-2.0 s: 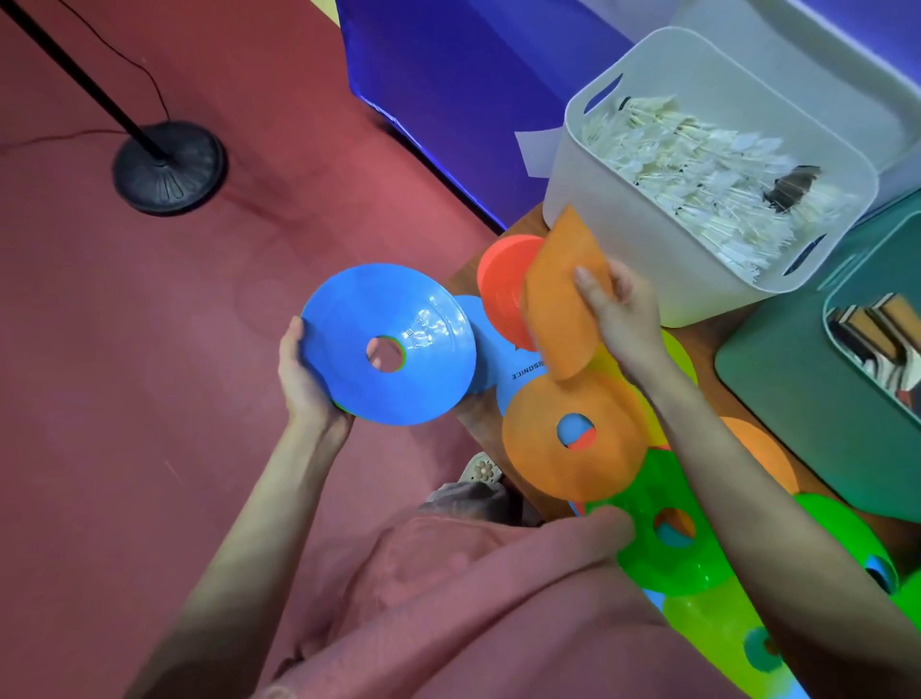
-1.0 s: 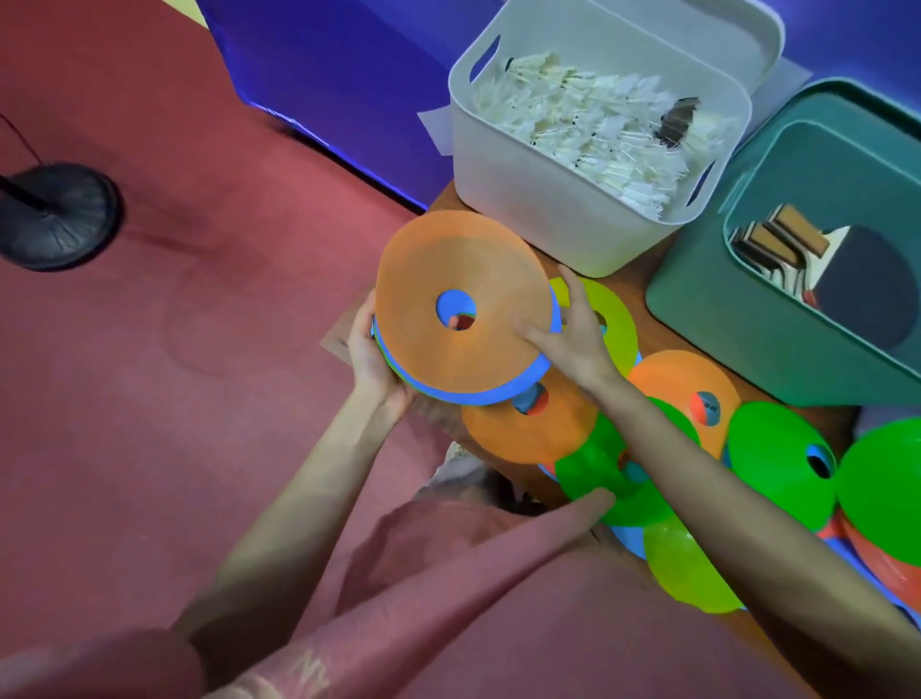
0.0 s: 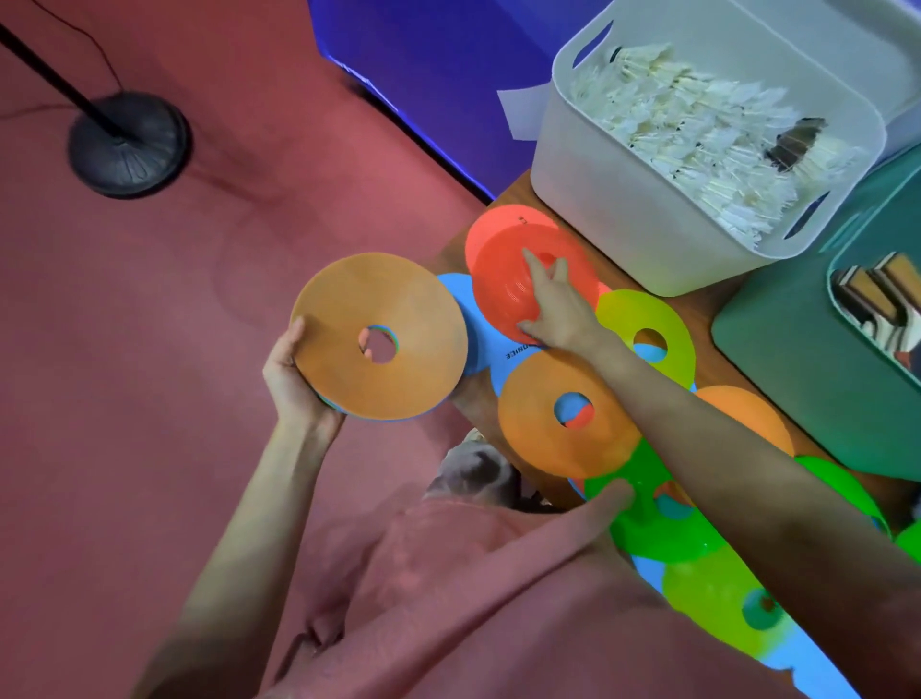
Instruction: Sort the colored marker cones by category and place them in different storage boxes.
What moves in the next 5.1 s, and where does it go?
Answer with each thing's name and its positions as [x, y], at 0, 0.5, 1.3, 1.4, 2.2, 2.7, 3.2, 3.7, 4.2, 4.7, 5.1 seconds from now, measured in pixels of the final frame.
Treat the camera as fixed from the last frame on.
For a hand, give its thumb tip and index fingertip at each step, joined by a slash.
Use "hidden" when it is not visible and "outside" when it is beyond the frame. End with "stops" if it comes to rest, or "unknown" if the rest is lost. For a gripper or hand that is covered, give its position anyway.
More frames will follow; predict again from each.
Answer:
orange marker cone: [380, 337] [443, 307] hidden hidden hidden hidden hidden hidden hidden hidden hidden
red marker cone: [532, 282] [717, 259] [639, 346] [627, 347] [482, 305] [513, 303] [667, 373] hidden hidden hidden hidden
orange marker cone: [570, 412] [570, 412] [570, 412] [570, 412] [586, 409] [770, 366] [903, 410] [760, 461] [614, 413] [525, 365] [505, 338]
yellow marker cone: [643, 343] [643, 343] [643, 343] [643, 343] [643, 343] [643, 343] [643, 343] [643, 343] [643, 343] [654, 364] [775, 326]
left hand: [307, 324]/[330, 306] [384, 275]/[405, 261] [560, 267]/[614, 292] [562, 279]/[590, 287] [412, 267]/[448, 262] [450, 255]/[474, 250] [600, 300]/[615, 301] [675, 355]/[724, 379] [529, 351]/[556, 342] [450, 309]/[482, 300] [446, 277]/[477, 276]
right hand: [519, 328]/[529, 247] [706, 305]/[719, 270] [651, 364]/[670, 355] [641, 362]/[665, 354] [544, 440]/[568, 428] [753, 371]/[751, 400] [874, 456]/[841, 441] [747, 454]/[740, 447] [694, 425]/[710, 401] [603, 389]/[639, 337] [694, 360]/[745, 338]

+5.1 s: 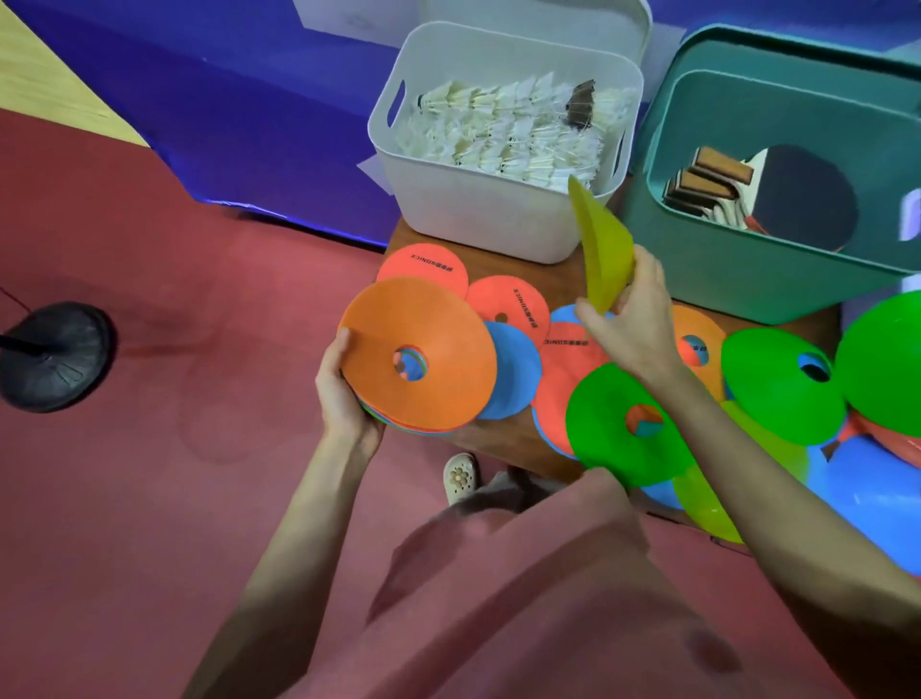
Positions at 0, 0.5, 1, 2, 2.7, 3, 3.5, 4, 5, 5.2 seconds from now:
orange marker cone: [417, 355] [512, 333] hidden hidden hidden hidden hidden hidden hidden hidden
yellow marker cone: [600, 246] [574, 313] [549, 354] [517, 336] hidden hidden hidden hidden hidden hidden
green marker cone: [635, 424] [635, 424] [635, 424] [698, 324] [588, 344] [630, 350] [717, 365] [728, 365] hidden hidden
green marker cone: [886, 363] [886, 363] [886, 363] [886, 363] [886, 363] [886, 363] outside outside [763, 406] [786, 399]
left hand: [353, 331]/[382, 318] [456, 291]/[488, 294] [504, 304]/[535, 312] [478, 286]/[506, 291] [552, 282]/[594, 300] [605, 291]/[641, 301] [700, 302]/[723, 309] [709, 310]/[738, 315] [746, 331]/[790, 352] [788, 338]/[827, 347]
right hand: [575, 300]/[610, 264] [616, 322]/[602, 333] [621, 359]/[641, 356] [729, 365]/[726, 342] [632, 368]/[656, 355] [697, 375]/[748, 351] [885, 414]/outside [912, 386]/outside [824, 422]/[892, 404] [862, 416]/[909, 398]

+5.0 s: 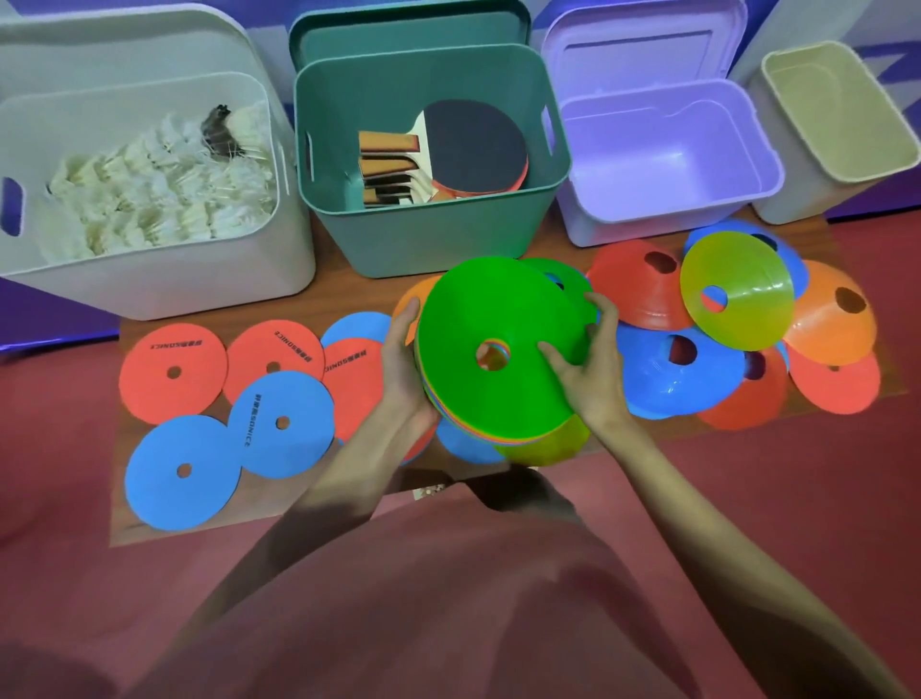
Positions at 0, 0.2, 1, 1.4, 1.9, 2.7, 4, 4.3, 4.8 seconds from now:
green marker cone: [504, 349] [525, 332] [681, 119] [630, 172] [644, 165] stops
green marker cone: [566, 285] [566, 285] [566, 285] [566, 285] [566, 285] [542, 302] [352, 430] [323, 439] [408, 377]
orange marker cone: [414, 304] [414, 304] [414, 304] [414, 304] [414, 304] [414, 304] [445, 334] [417, 322] [481, 324]
left hand: [429, 305]/[472, 306] [465, 295]/[499, 288] [648, 120]/[638, 141] [589, 175]/[580, 177] [610, 180]/[603, 157] [463, 369]/[461, 346] [280, 445]/[325, 416] [253, 457]/[287, 428] [358, 368]/[401, 352]
right hand: [541, 346]/[581, 305] [569, 324]/[598, 291] [744, 97]/[735, 94] [684, 160]/[694, 151] [691, 159]/[694, 125] [584, 341]/[542, 291] [463, 373]/[446, 325] [431, 393]/[431, 295] [534, 297]/[541, 324]

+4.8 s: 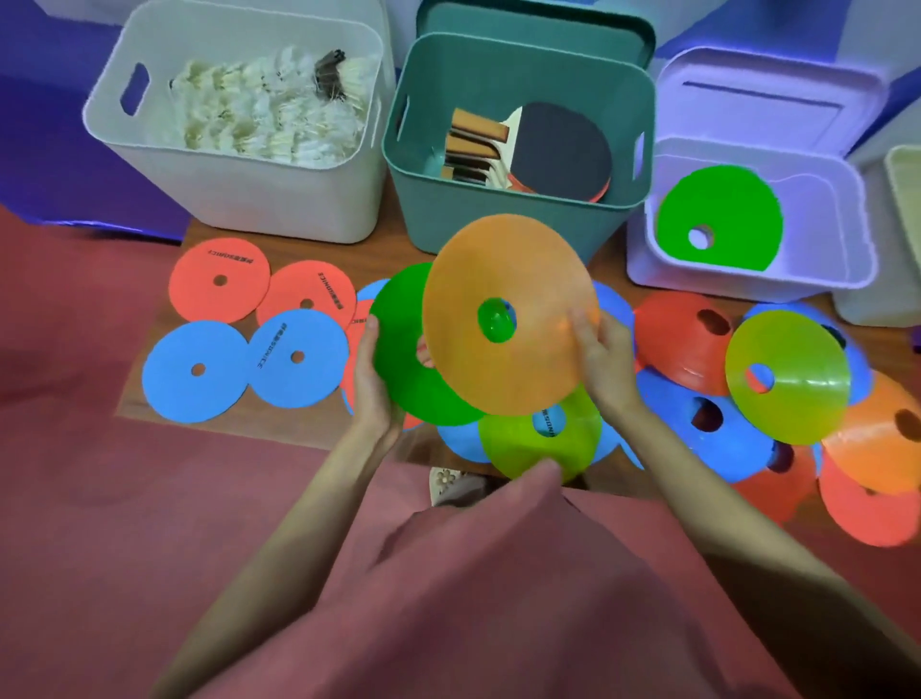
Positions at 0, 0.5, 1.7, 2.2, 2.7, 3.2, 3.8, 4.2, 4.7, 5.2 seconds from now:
green marker cone: [424, 346] [523, 376] [476, 353] hidden hidden hidden hidden hidden hidden hidden
orange marker cone: [509, 314] [516, 370] [477, 339] hidden hidden hidden hidden hidden hidden hidden
yellow marker cone: [541, 424] [541, 424] [628, 330] [545, 341] [497, 350] [448, 341] [498, 335] hidden hidden hidden
blue marker cone: [612, 317] [612, 317] [612, 317] [612, 317] [612, 317] [581, 333] [605, 310] [598, 345] [664, 347] [673, 349]
left hand: [380, 320]/[425, 317] [459, 327]/[511, 343] [422, 311]/[475, 318] [478, 303]/[524, 310] [453, 316]/[485, 318] [401, 312]/[431, 305] [471, 297]/[498, 298] [548, 291]/[590, 306] [620, 295]/[648, 305] [624, 298]/[652, 306]
right hand: [571, 308]/[570, 336] [572, 357]/[583, 365] [622, 373]/[646, 332] [604, 356]/[607, 369] [578, 356]/[585, 354] [557, 351]/[583, 307] [674, 322]/[658, 313] [637, 354]/[637, 355] [746, 387]/[760, 384] [734, 382]/[745, 376]

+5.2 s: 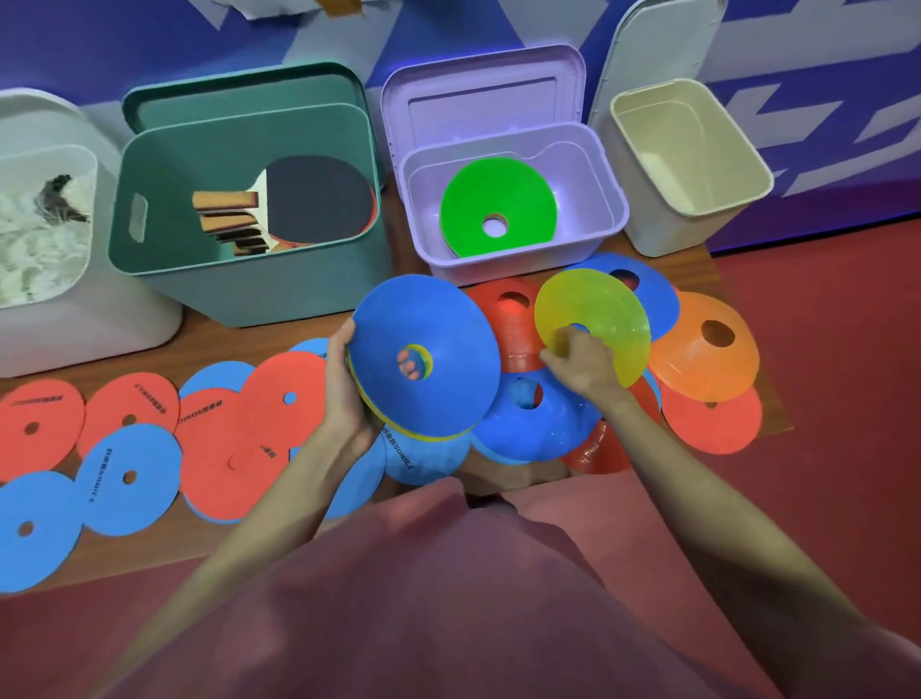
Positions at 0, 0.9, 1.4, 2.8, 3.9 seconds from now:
blue marker cone: [423, 356] [371, 370] hidden hidden hidden
yellow marker cone: [591, 330] [426, 344] [390, 336] [355, 362] hidden
blue marker cone: [532, 408] [532, 408] [532, 408] [462, 320] [387, 354]
red marker cone: [508, 317] [508, 317] [508, 317] [508, 317] [538, 321]
left hand: [360, 325]/[400, 320] [347, 328]/[398, 328] [317, 316]/[365, 309] [300, 325]/[342, 329] [322, 330]/[359, 320]
right hand: [545, 352]/[559, 341] [484, 380]/[449, 381] [482, 370]/[455, 349] [530, 330]/[514, 341] [532, 365]/[543, 309]

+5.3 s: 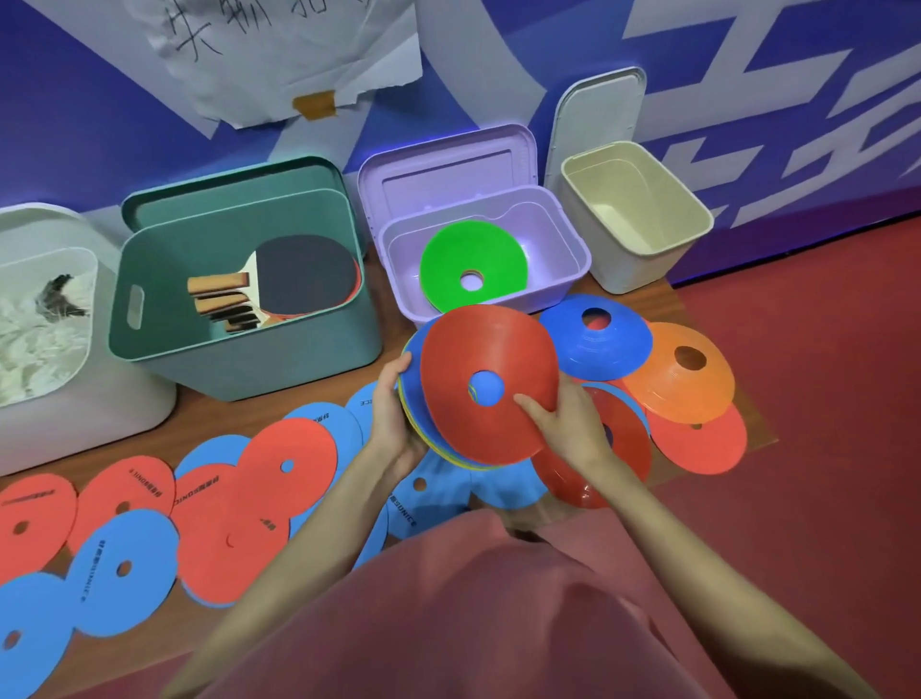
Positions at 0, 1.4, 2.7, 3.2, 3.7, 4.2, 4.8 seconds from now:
red marker cone: [594, 447] [610, 366] [507, 353] [465, 374] [431, 391] hidden hidden
blue marker cone: [594, 336] [594, 336] [594, 336] [595, 331] [562, 312] [454, 418] [521, 414]
left hand: [418, 359]/[449, 351] [404, 362]/[441, 360] [450, 330]/[492, 332] [406, 360]/[439, 356] [370, 375]/[401, 367] [394, 397]/[420, 404] [462, 390]/[488, 385]
right hand: [514, 398]/[537, 374] [582, 420]/[616, 380] [579, 349]/[597, 351] [568, 363]/[587, 312] [591, 324]/[575, 324] [500, 399]/[522, 421] [624, 391]/[638, 375]

